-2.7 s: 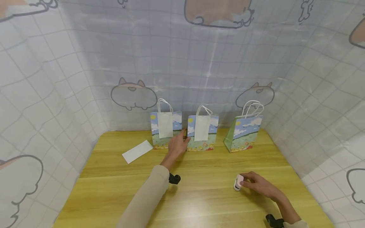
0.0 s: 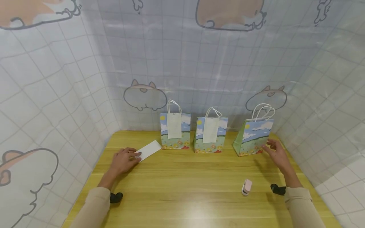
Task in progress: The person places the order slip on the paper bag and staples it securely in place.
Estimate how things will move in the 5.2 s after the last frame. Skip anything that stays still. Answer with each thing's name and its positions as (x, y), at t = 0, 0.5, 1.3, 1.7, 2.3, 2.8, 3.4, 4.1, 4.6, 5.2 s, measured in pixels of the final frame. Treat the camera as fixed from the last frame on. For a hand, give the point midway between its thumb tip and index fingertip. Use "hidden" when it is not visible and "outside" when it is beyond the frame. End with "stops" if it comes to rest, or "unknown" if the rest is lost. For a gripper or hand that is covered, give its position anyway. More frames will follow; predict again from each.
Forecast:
landscape-print paper bag: (254, 137) (252, 137) (247, 141) (247, 142) (248, 144) (247, 147) (245, 151) (236, 155) (225, 158) (206, 160)
white order slip: (148, 151) (146, 156) (144, 165) (146, 168) (146, 170) (146, 173) (151, 170) (166, 165) (171, 168) (182, 169)
left hand: (134, 157) (134, 162) (139, 160) (138, 164) (139, 158) (138, 161) (145, 156) (155, 158) (160, 160) (171, 161)
right hand: (263, 143) (263, 140) (260, 141) (258, 144) (260, 146) (259, 149) (257, 152) (247, 155) (237, 158) (217, 158)

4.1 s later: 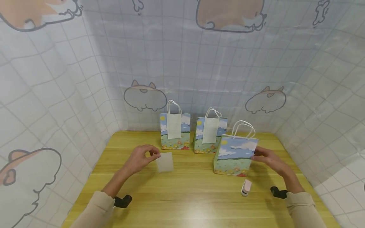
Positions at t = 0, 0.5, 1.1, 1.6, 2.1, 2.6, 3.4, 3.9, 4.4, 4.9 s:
landscape-print paper bag: (236, 156) (225, 158) (205, 160) (192, 162) (186, 164) (185, 165) (186, 168) stops
white order slip: (165, 162) (170, 165) (180, 166) (187, 163) (183, 160) (182, 160) (185, 162) stops
left hand: (155, 157) (159, 159) (170, 160) (177, 155) (176, 150) stops
right hand: (247, 155) (236, 158) (216, 158) (203, 160) (198, 163) (196, 160) (189, 152) (189, 153) (193, 152) (219, 164)

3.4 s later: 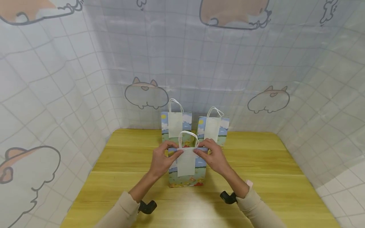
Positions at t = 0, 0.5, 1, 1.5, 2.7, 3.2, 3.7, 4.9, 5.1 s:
small pink stapler: (249, 184) (249, 184) (249, 184) (249, 184) (248, 189) (248, 188) (246, 188) (213, 138) (207, 133)
right hand: (190, 152) (190, 152) (194, 152) (220, 164) (242, 186) (242, 187) (239, 186) (205, 138) (199, 131)

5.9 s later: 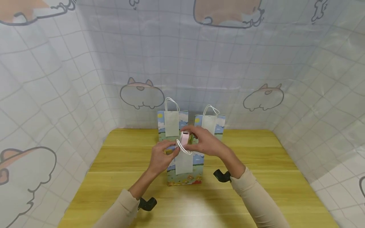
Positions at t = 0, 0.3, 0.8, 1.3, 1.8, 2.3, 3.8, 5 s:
right hand: (177, 140) (176, 142) (176, 144) (177, 146) (178, 146) (178, 145) (178, 148) (179, 150)

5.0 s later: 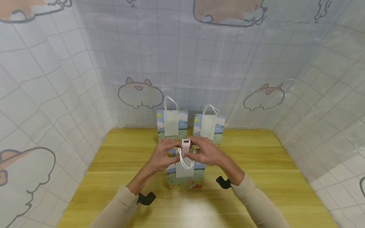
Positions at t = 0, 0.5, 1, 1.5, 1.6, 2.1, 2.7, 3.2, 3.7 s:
landscape-print paper bag: (186, 169) (186, 170) (186, 169) (187, 169) (187, 168) (180, 163) (163, 152) (147, 145) (139, 141)
white order slip: (185, 165) (185, 166) (185, 165) (186, 164) (186, 163) (179, 158) (162, 147) (145, 140) (137, 137)
small pink stapler: (186, 147) (186, 147) (187, 146) (192, 139) (193, 137) (207, 132) (212, 154) (215, 161) (217, 162)
left hand: (178, 153) (178, 152) (178, 152) (175, 151) (174, 153) (159, 156) (144, 145) (125, 138) (116, 134)
right hand: (178, 151) (178, 151) (178, 150) (184, 143) (185, 141) (200, 134) (206, 155) (210, 160) (213, 160)

